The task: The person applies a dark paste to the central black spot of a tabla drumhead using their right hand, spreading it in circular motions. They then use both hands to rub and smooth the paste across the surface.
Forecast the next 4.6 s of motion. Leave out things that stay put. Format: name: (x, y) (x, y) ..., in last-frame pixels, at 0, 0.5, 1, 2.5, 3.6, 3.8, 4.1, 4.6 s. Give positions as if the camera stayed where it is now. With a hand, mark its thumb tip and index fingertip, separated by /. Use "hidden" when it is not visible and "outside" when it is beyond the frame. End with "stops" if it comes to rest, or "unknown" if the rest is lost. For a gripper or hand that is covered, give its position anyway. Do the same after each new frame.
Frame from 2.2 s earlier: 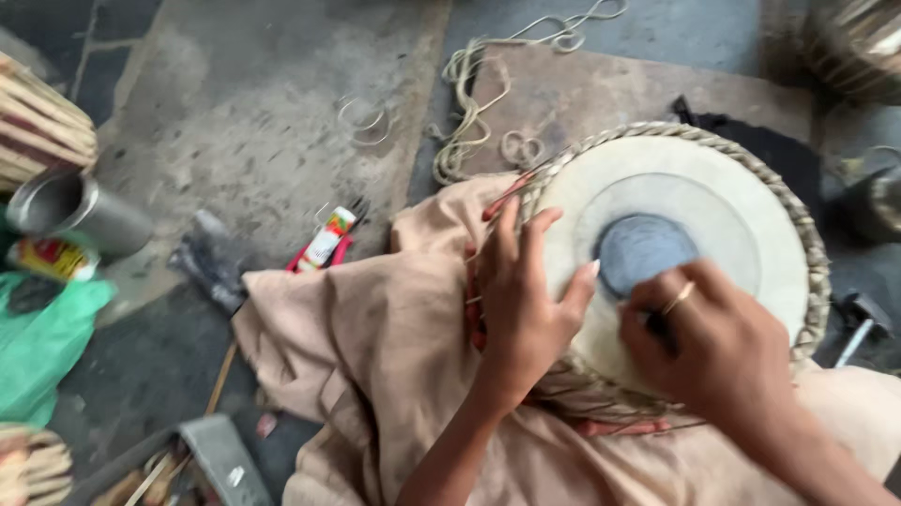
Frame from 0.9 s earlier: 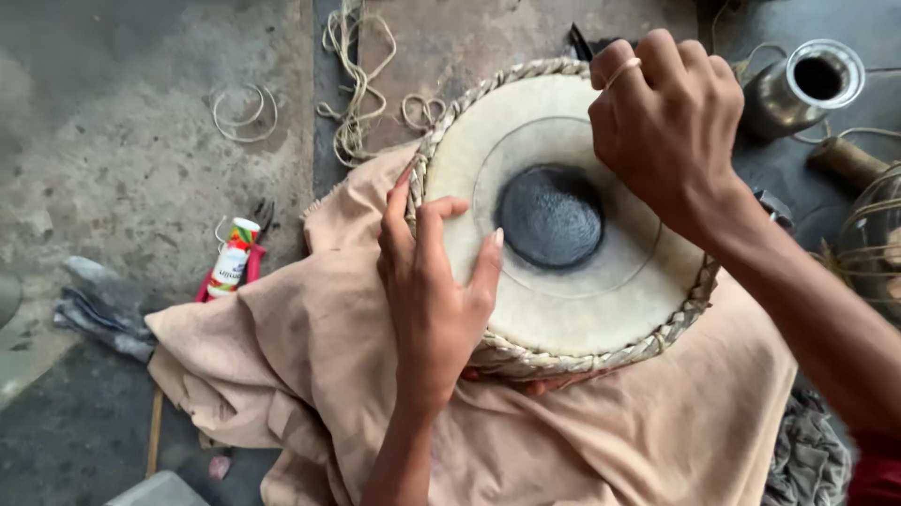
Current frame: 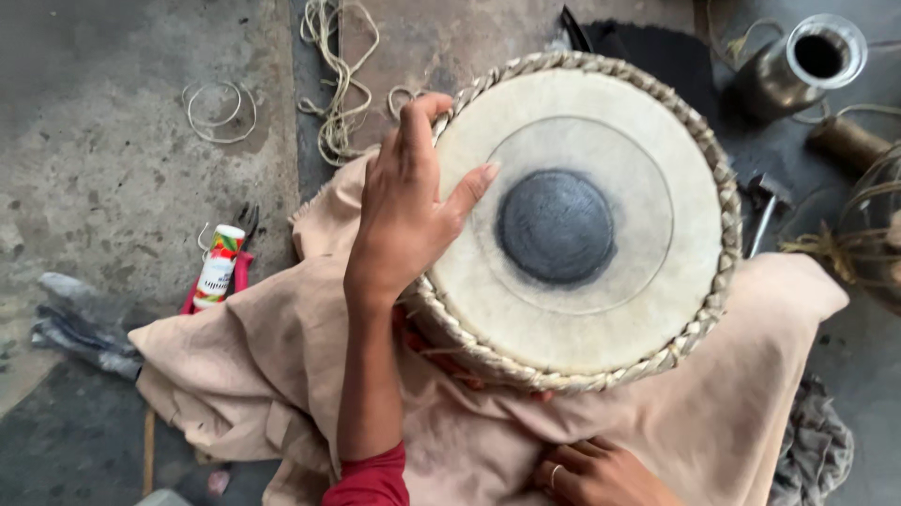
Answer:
tabla drum with cream head and black spot: (574, 222) (583, 242) (585, 241) (584, 243) (580, 241) (582, 245) (582, 245) (567, 215)
left hand: (489, 172)/(441, 105) (504, 224)/(450, 170) (519, 246)/(467, 180) (528, 266)/(464, 173) (527, 245)/(463, 166) (530, 249)/(466, 173) (528, 247)/(462, 170) (511, 223)/(436, 119)
right hand: (560, 491)/(545, 462) (639, 442)/(641, 399) (598, 391)/(606, 358) (612, 411)/(608, 349) (581, 456)/(563, 358) (656, 405)/(657, 299) (601, 429)/(589, 372) (553, 484)/(553, 449)

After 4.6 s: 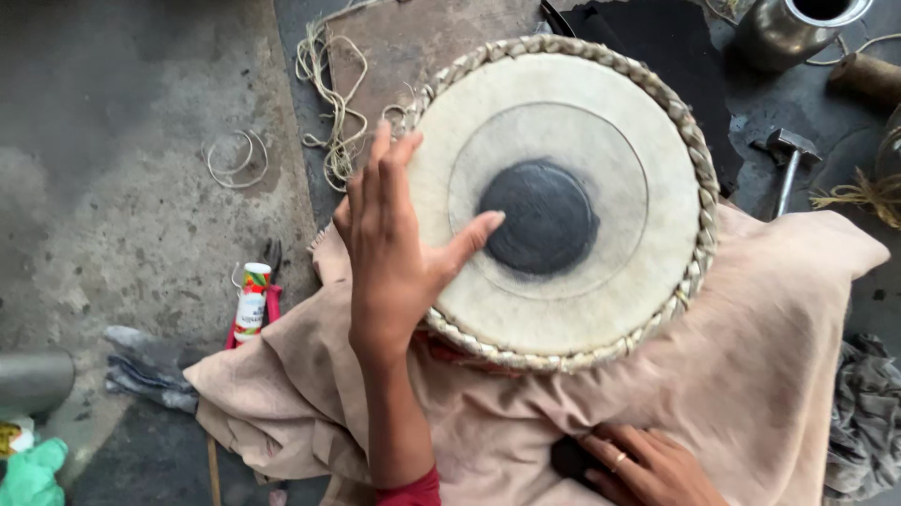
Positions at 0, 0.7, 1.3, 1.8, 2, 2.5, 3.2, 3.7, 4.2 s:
tabla drum with cream head and black spot: (552, 205) (533, 187) (539, 192) (541, 190) (544, 192) (559, 214) (555, 223) stops
smooth black polishing stone: (577, 458) (623, 433) (490, 204) (462, 108) (479, 175) hidden hidden hidden hidden
left hand: (500, 222)/(411, 135) (465, 190)/(389, 134) (458, 193)/(398, 154) (437, 183)/(406, 186) (434, 188)/(407, 177) (494, 294)/(453, 281) (475, 196)/(418, 129) (466, 201)/(421, 157) (456, 190)/(425, 152)
right hand: (591, 472)/(585, 437) (601, 430)/(601, 397) (452, 182)/(475, 165) (442, 115)/(462, 117) (443, 170)/(463, 170) (504, 101)/(537, 119) (500, 185)/(509, 160) (484, 140)/(495, 128) (489, 136)/(498, 129)

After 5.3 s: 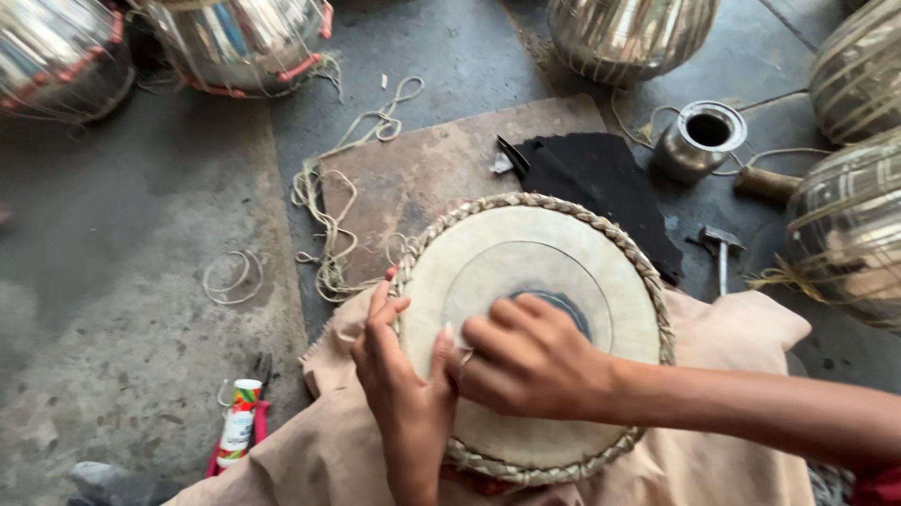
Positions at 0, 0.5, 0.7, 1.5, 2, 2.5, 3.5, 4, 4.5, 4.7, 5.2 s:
smooth black polishing stone: hidden hidden hidden hidden hidden (590, 265) hidden hidden hidden hidden (581, 284)
left hand: (446, 332)/(402, 300) (447, 331)/(403, 298) (448, 329)/(407, 301) (447, 328)/(417, 306) (452, 326)/(421, 306) (454, 323)/(423, 300) (446, 326)/(417, 308) stops
right hand: (461, 352)/(460, 330) (500, 368)/(496, 355) (539, 206)/(559, 214) (539, 386)/(558, 383) (559, 322)/(575, 323) (546, 261)/(570, 268) (541, 348)/(561, 349) (545, 287)/(559, 293) (539, 328)/(543, 326) (540, 311)/(544, 309) (549, 291)/(554, 290)

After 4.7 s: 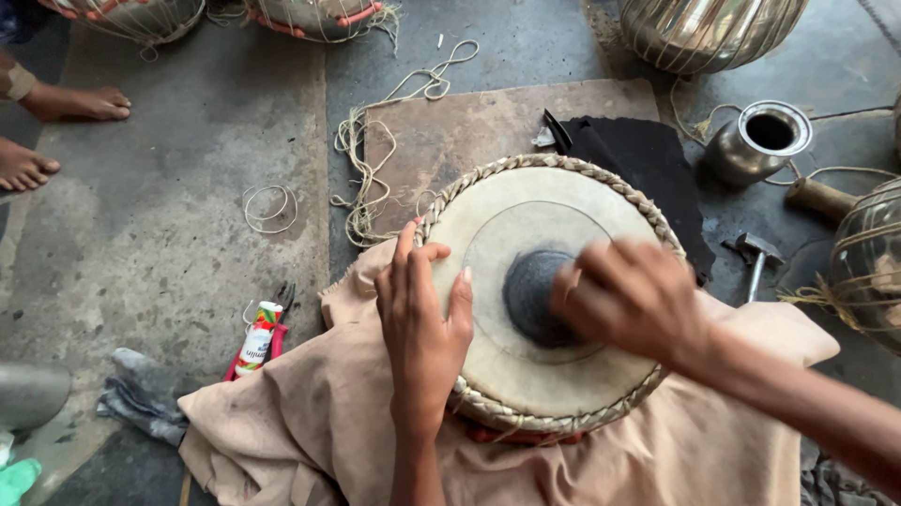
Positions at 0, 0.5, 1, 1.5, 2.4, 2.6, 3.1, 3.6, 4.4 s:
tabla drum with cream head and black spot: (549, 295) (545, 296) (547, 297) (548, 297) (531, 286) (528, 283) (524, 284) stops
smooth black polishing stone: hidden (605, 258) (596, 266) (584, 242) (555, 333) (554, 323) (519, 314) hidden hidden
left hand: (465, 275)/(441, 251) (465, 277)/(441, 252) (464, 278)/(441, 252) (464, 279)/(441, 253) (552, 363)/(553, 300) (550, 349)/(575, 301) (537, 312)/(531, 264) (501, 187)/(504, 173) (476, 181)/(481, 165)
right hand: (560, 278)/(565, 275) (572, 261)/(577, 260) (555, 261)/(569, 262) (543, 244)/(558, 242) (640, 219)/(636, 193) (650, 224)/(638, 196) (653, 229)/(637, 200) (652, 233)/(635, 205) (648, 232)/(634, 209)

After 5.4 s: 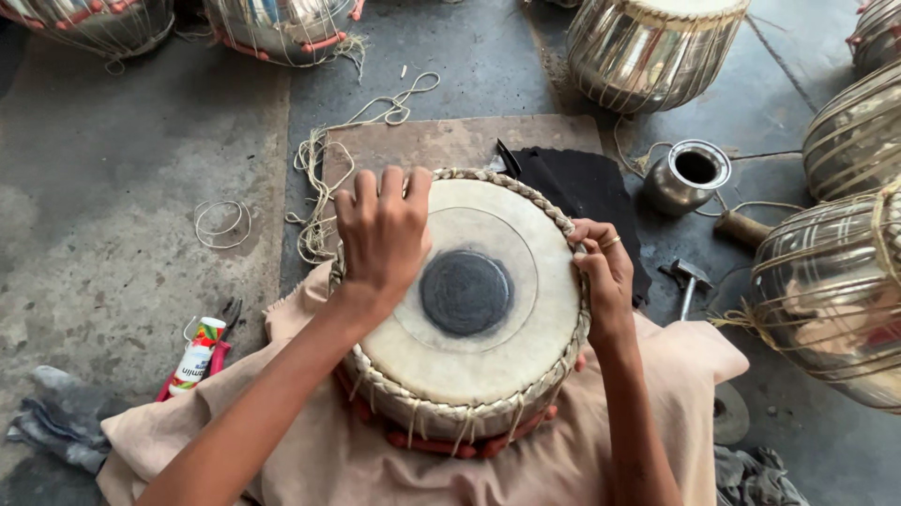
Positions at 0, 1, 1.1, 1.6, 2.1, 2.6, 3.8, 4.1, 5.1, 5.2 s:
tabla drum with cream head and black spot: (459, 301) (464, 301) (463, 304) (467, 304) (468, 319) (466, 313) (466, 307) (466, 306) (471, 313) (471, 313)
left hand: (409, 210)/(417, 184) (405, 204)/(413, 182) (437, 254)/(442, 243) (458, 277)/(472, 267) (491, 310)/(503, 293) (486, 299)/(484, 296) (475, 191)/(483, 181) (525, 269)/(519, 271) (466, 251)/(483, 236) (502, 304)/(502, 312)
right hand: (581, 258)/(574, 239) (586, 262)/(577, 245) (586, 261)/(580, 243) (591, 265)/(585, 245) (593, 285)/(592, 273) (595, 282)/(593, 272) (598, 280)/(592, 269) (600, 280)/(596, 266) (607, 290)/(602, 276) (607, 295)/(603, 281)

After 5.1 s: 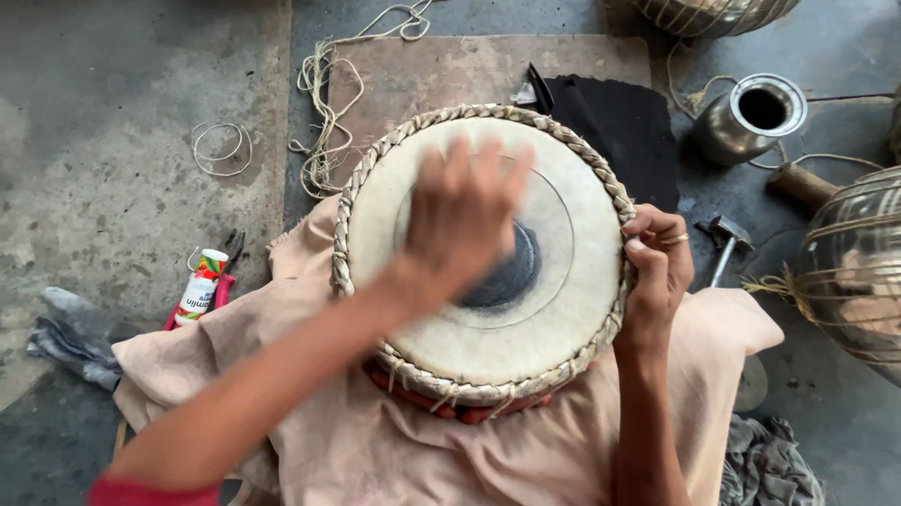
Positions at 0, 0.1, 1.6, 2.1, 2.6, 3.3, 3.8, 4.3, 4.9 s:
tabla drum with cream head and black spot: (484, 260) (484, 260) (520, 262) (525, 261) (527, 257) (513, 259) (508, 259) stops
left hand: (483, 193)/(503, 176) (519, 255)/(519, 265) (488, 85)/(494, 79) (487, 90)/(493, 83) (489, 84)/(491, 64) (480, 84)/(481, 73) (481, 79)/(483, 66) stops
right hand: (639, 246)/(635, 229) (638, 250)/(636, 235) outside/(607, 397) outside/(688, 488) (493, 439)/(497, 356) (532, 462)/(518, 334) (611, 484)/(584, 354) (544, 415)/(524, 316) (533, 439)/(487, 373)

